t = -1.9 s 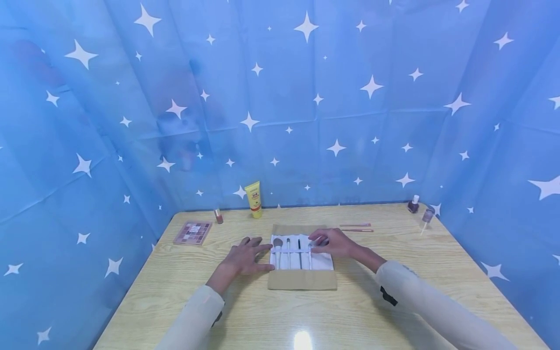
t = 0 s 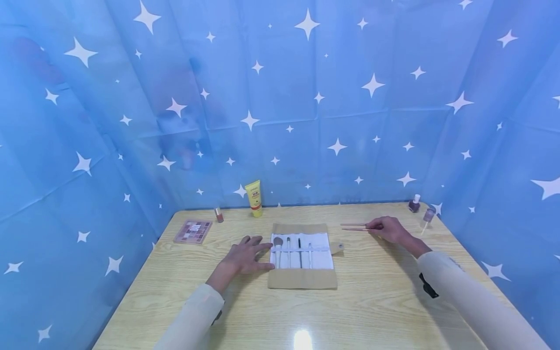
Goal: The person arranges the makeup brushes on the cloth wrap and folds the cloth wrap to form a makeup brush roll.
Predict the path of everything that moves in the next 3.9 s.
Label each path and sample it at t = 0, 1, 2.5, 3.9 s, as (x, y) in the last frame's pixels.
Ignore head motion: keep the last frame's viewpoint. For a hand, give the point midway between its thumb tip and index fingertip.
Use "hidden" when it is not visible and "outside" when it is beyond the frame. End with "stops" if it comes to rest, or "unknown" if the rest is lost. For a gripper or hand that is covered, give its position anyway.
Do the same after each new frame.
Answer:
thin pink makeup brush: (358, 229) (358, 228) (319, 230) (318, 253)
right hand: (375, 231) (369, 215) (324, 214) (324, 238)

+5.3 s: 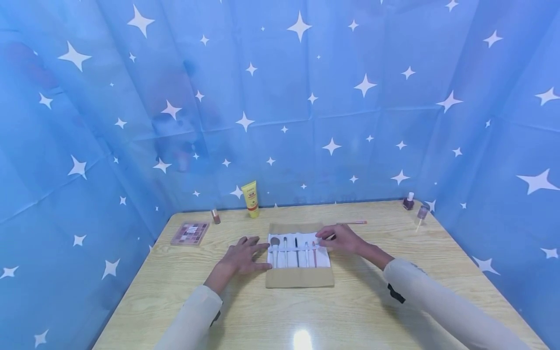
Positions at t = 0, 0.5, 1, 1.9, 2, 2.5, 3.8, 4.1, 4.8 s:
thin pink makeup brush: (353, 223) (353, 223) (353, 223) (350, 222) (351, 223) (354, 231) (335, 221) (331, 222) (324, 230)
right hand: (325, 240) (337, 229) (358, 217) (368, 224) (368, 224) (370, 226) (347, 215) (343, 215) (331, 219)

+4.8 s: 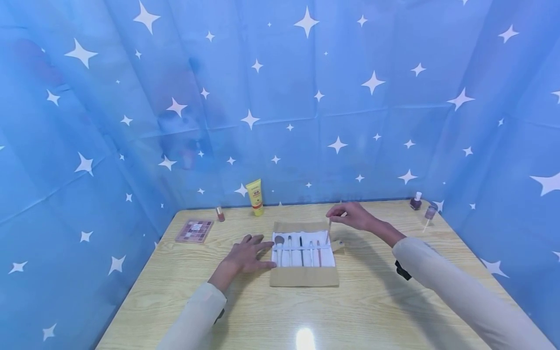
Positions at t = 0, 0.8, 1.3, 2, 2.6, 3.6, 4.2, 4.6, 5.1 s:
thin pink makeup brush: (329, 229) (323, 234) (324, 245) (326, 252) (327, 256) (329, 247) stops
right hand: (337, 218) (328, 222) (328, 228) (330, 238) (330, 242) (332, 249) (328, 256) (335, 267) (349, 247)

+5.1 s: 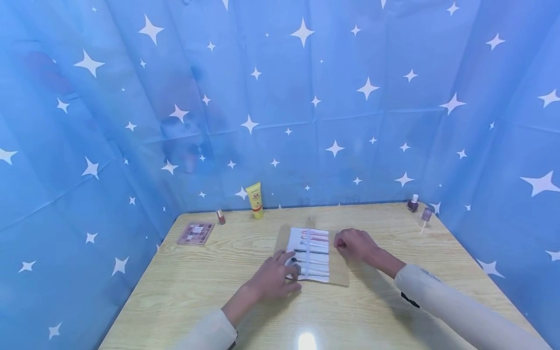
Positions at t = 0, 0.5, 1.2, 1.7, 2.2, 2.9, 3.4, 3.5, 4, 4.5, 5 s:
left hand: (305, 284) (299, 279) (290, 271) (290, 262) (291, 260) (293, 257) (293, 248) (293, 248) (296, 249) (311, 239) (313, 240)
right hand: (347, 248) (342, 260) (346, 264) (342, 253) (340, 255) (338, 252) (337, 248) (335, 248) (320, 250) stops

